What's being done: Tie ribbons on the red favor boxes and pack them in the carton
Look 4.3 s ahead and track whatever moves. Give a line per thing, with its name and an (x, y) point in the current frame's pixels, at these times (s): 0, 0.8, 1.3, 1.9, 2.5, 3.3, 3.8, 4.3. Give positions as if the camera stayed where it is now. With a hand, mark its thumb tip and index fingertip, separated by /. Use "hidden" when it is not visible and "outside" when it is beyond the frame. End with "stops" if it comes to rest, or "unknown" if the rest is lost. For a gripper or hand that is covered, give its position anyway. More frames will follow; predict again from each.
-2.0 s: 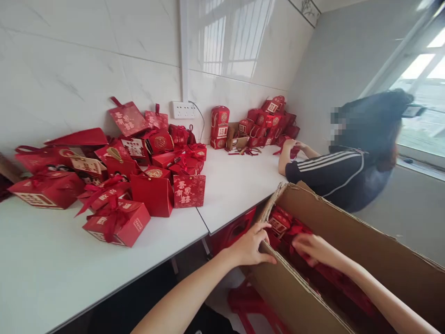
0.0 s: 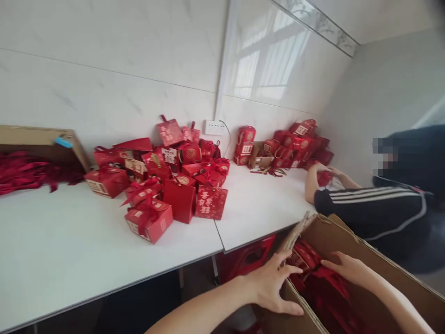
red favor box with ribbon bow: (149, 220) (147, 234) (144, 246) (142, 242) (150, 241) (155, 238) (156, 238) (159, 237)
left hand: (305, 328)/(301, 271) (120, 234)/(118, 227) (129, 228)/(122, 231) (125, 258)/(129, 261) (145, 218)/(142, 219) (142, 224)/(137, 232) (145, 226)/(139, 233) (145, 227)/(139, 233)
right hand: (319, 260)/(323, 255) (142, 238)/(156, 206) (152, 221)/(167, 234) (160, 226)/(166, 231) (118, 279)/(118, 297) (126, 254)/(129, 268) (128, 254)/(129, 271) (131, 255)/(138, 269)

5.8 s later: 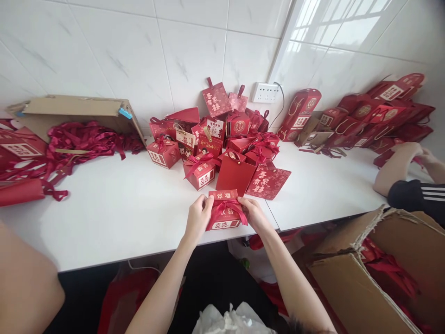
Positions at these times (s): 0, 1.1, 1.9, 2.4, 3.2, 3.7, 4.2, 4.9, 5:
red favor box with ribbon bow: (225, 210) (378, 250) outside (425, 299) hidden hidden (443, 321) stops
red tapered favor box with gold characters: (268, 182) (268, 182) (268, 182) (268, 182) (268, 182) (279, 212) (244, 208) (243, 216) (243, 216)
left hand: (212, 196)/(204, 210) (362, 260)/(371, 265) (350, 272)/(365, 269) (353, 276)/(367, 275) (349, 289)/(370, 264) (258, 192)/(258, 179) (241, 206)/(232, 199) (243, 195)/(240, 192) (242, 194)/(242, 195)
right hand: (240, 196)/(237, 205) (346, 266)/(434, 245) outside (420, 303)/outside (310, 185)/(304, 176) (294, 184)/(290, 190) (274, 167)/(257, 172) (246, 191)/(246, 188) (248, 193)/(245, 186)

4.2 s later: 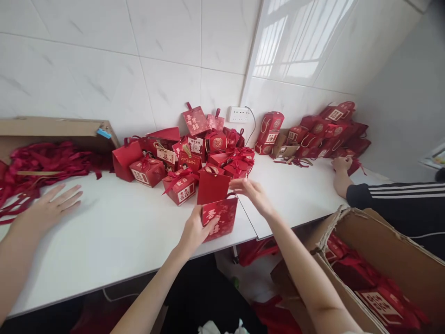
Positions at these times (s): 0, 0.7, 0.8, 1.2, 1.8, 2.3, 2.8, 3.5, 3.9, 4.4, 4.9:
red tapered favor box with gold characters: (220, 219) (218, 227) (218, 226) (218, 228) (219, 228) (219, 228) (219, 229) (219, 229) (219, 228) (225, 222) (285, 230)
left hand: (218, 217)/(210, 212) (218, 206)/(215, 203) (217, 205)/(217, 206) (218, 208)/(224, 200) (217, 211)/(223, 198) (221, 207)/(218, 208) (218, 210)/(225, 200) (221, 209)/(223, 203) (217, 212)/(226, 201) (211, 219)/(207, 192) (281, 217)/(262, 214)
right hand: (242, 179)/(230, 184) (220, 203)/(220, 199) (221, 204)/(219, 197) (226, 213)/(223, 203) (227, 210)/(223, 203) (226, 211)/(222, 212) (226, 211)/(223, 212) (226, 212)/(223, 214) (225, 210)/(223, 213) (239, 205)/(238, 197) (303, 231)/(296, 226)

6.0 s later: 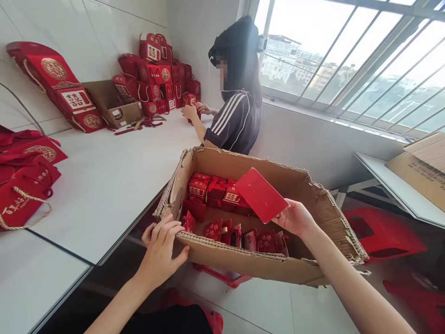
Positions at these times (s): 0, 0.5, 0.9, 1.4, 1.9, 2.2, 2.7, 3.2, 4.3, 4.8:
left hand: (183, 242)/(184, 231) (186, 245)/(186, 234) (192, 263)/(190, 231) outside/(19, 304) unknown
right hand: (275, 201)/(274, 200) (225, 207)/(227, 206) unknown

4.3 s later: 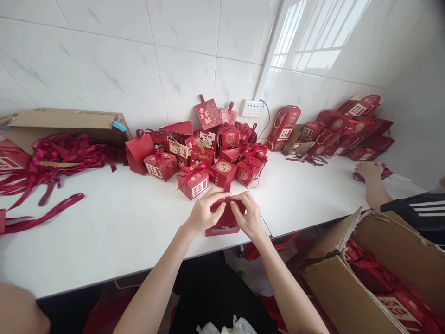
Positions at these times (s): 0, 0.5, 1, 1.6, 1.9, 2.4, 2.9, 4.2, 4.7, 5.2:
red tapered favor box with window: (223, 218) (223, 218) (224, 218) (223, 219) (224, 218) (224, 217) (235, 208) (257, 232) (286, 245) (377, 275)
left hand: (223, 202)/(231, 195) (225, 201)/(233, 196) (224, 201)/(233, 197) (223, 201)/(232, 198) (223, 201)/(233, 198) (223, 203)/(226, 187) (227, 222)/(211, 194) (253, 248)/(254, 227) (291, 253)/(291, 235) (426, 268)/(387, 244)
right hand: (234, 201)/(229, 201) (233, 200)/(230, 202) (234, 201)/(231, 204) (233, 201)/(231, 203) (234, 201)/(231, 203) (233, 201)/(231, 203) (263, 195)/(260, 197) (292, 207)/(281, 207) (353, 230)/(336, 226) unknown

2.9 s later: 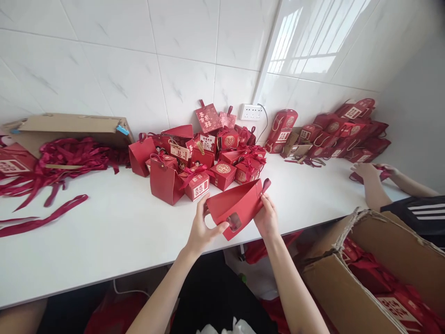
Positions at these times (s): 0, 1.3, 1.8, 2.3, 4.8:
red tapered favor box with window: (235, 209) (263, 232) (306, 247) (443, 283) hidden
left hand: (227, 220)/(211, 194) (251, 245)/(252, 225) (288, 249)/(288, 233) (413, 260)/(378, 239) (201, 208)/(203, 200)
right hand: (261, 195)/(259, 197) (287, 204)/(278, 205) (345, 225)/(329, 222) unknown

